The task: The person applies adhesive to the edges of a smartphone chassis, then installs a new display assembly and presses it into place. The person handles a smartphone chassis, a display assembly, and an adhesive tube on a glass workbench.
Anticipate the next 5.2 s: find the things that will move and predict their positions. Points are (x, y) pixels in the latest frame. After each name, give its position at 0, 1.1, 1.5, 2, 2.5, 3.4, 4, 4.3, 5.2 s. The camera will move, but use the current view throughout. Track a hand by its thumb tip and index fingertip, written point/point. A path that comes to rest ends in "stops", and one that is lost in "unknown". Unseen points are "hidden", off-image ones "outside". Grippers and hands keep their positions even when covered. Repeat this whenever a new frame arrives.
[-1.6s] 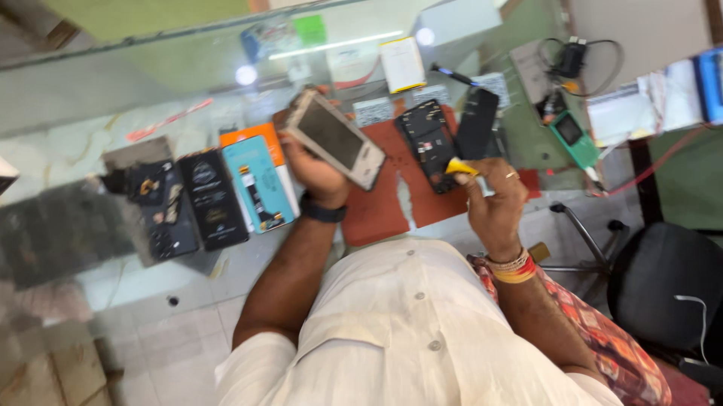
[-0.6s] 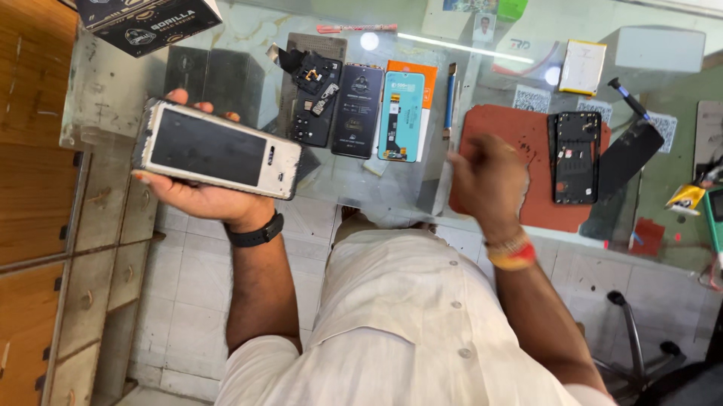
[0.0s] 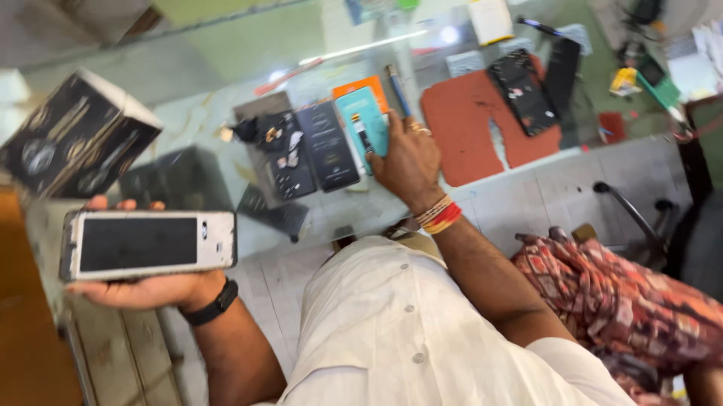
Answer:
silver and black smartphone chassis: (149, 244) (142, 215) (146, 209) (148, 206) (150, 199) (164, 175) (283, 123) (380, 93) (434, 76)
display assembly with teal back: (364, 126) (366, 131) (367, 131) (369, 132) (370, 132) (370, 123) (444, 111) (536, 99) (599, 62)
left hand: (65, 287)/(83, 213) (53, 251)/(78, 177) (59, 243)/(80, 172) (62, 238)/(83, 168) (65, 229)/(84, 161) (70, 197)/(100, 128) (215, 121)/(246, 91) (326, 84)/(342, 54) (387, 56)/(408, 40)
right hand: (371, 157)/(393, 111) (393, 165)/(392, 159) (394, 167)/(392, 163) (395, 171)/(391, 166) (398, 148)/(396, 135) (369, 157)/(393, 121) (456, 132)/(439, 106) (571, 113)/(521, 87) (625, 84)/(574, 64)

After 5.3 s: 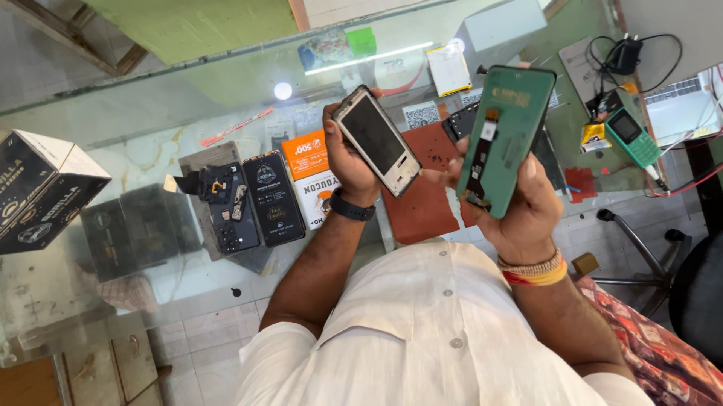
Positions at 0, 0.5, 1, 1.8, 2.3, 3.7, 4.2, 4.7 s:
silver and black smartphone chassis: (376, 140) (385, 149) (393, 158) (419, 178) (378, 146) (402, 150) (408, 151) (415, 155)
display assembly with teal back: (506, 140) (492, 124) (497, 132) (485, 147) (470, 167) (445, 170) (450, 173) (454, 170)
left hand: (326, 121)/(350, 107) (344, 149)/(365, 132) (358, 162)/(375, 141) (406, 199)/(409, 164) (333, 143)/(350, 119) (364, 138)/(380, 122) (370, 137)/(385, 121) (382, 137)/(397, 126)
right hand: (535, 163)/(484, 135) (527, 133)/(480, 117) (530, 143)/(483, 126) (517, 146)/(474, 140) (469, 203)/(504, 140) (443, 207)/(496, 135) (450, 212)/(503, 135) (454, 207)/(512, 132)

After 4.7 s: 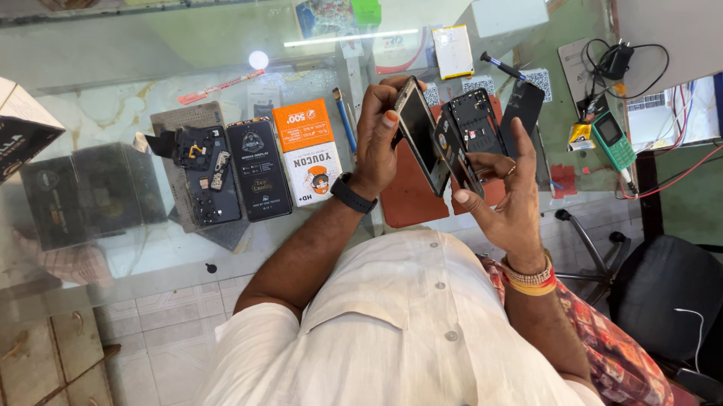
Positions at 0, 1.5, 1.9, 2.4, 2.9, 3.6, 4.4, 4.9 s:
silver and black smartphone chassis: (420, 135) (429, 138) (434, 146) (434, 141) (437, 141) (438, 145) stops
left hand: (391, 113)/(403, 104) (403, 107)/(415, 98) (411, 101)/(412, 103) (416, 98)/(408, 105) (413, 100)/(413, 102) (413, 116)/(415, 108) (417, 120)/(418, 112) (421, 121)/(420, 111)
right hand: (453, 193)/(519, 121) (458, 193)/(519, 129) (466, 193)/(512, 132) (469, 188)/(500, 126) (471, 190)/(511, 121) (466, 179)/(517, 113) (457, 172)/(508, 108) (452, 174)/(507, 111)

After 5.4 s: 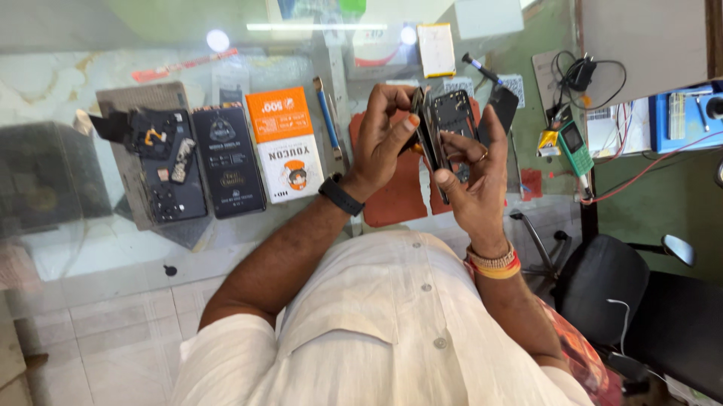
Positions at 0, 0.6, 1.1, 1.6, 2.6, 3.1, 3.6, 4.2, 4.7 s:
silver and black smartphone chassis: (427, 144) (417, 134) (385, 129) (383, 132) (388, 139) (448, 169) (422, 197) (416, 195) (409, 193)
display assembly with teal back: (436, 142) (428, 132) (392, 124) (395, 129) (393, 139) (447, 173) hidden hidden hidden
left hand: (412, 117)/(407, 103) (401, 118)/(398, 100) (338, 75)/(371, 67) (340, 79)/(371, 68) (359, 105)/(380, 65) (415, 163)/(419, 144) (381, 202)/(382, 202) (374, 202)/(376, 201) (363, 204)/(362, 202)
right hand: (435, 172)/(492, 110) (424, 182)/(485, 106) (424, 180)/(465, 138) (414, 177)/(419, 159) (411, 174)/(406, 167) (478, 189)/(487, 176) (441, 213)/(445, 201) (434, 215)/(446, 205) (433, 215)/(442, 204)

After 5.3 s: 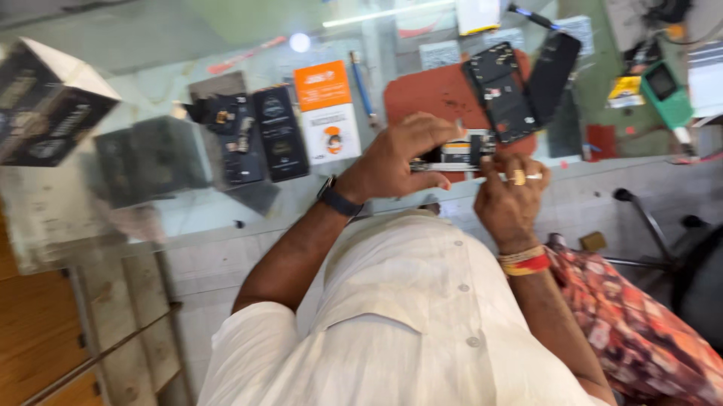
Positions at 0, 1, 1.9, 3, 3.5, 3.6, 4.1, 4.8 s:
left hand: (449, 192)/(463, 135) (447, 187)/(461, 151) (448, 195)/(459, 152) (448, 196)/(460, 151) (445, 199)/(459, 152) (447, 200)/(460, 152) (436, 192)/(437, 156) (421, 164)/(425, 139)
right hand: (490, 179)/(483, 158) (477, 174)/(485, 143) (473, 173)/(488, 143) (482, 161)/(494, 138) (478, 166)/(492, 144) (477, 167)/(491, 145) (477, 164)/(486, 140) (458, 157)/(457, 144)

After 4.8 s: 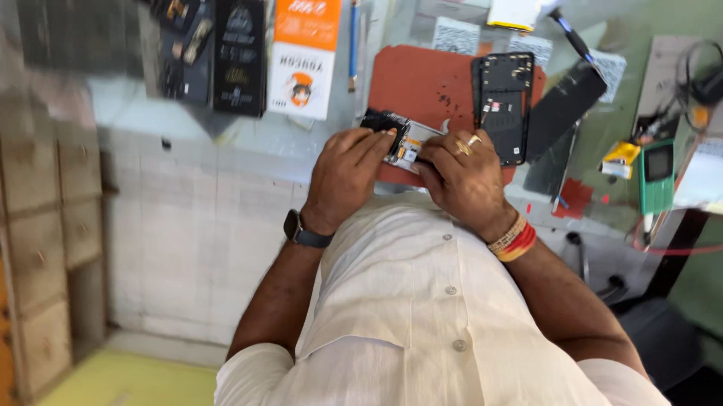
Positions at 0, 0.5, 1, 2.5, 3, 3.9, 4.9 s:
left hand: (378, 157)/(391, 132) (393, 166)/(391, 151) (395, 162)/(395, 149) (443, 179)/(434, 170) (426, 155)/(421, 156) (386, 152)/(388, 146) (382, 156)/(387, 144)
right hand: (417, 165)/(420, 152) (415, 158)/(409, 156) (421, 158)/(419, 138) (465, 164)/(478, 136) (432, 170)/(439, 172) (413, 162)/(397, 151) (411, 163)/(396, 151)

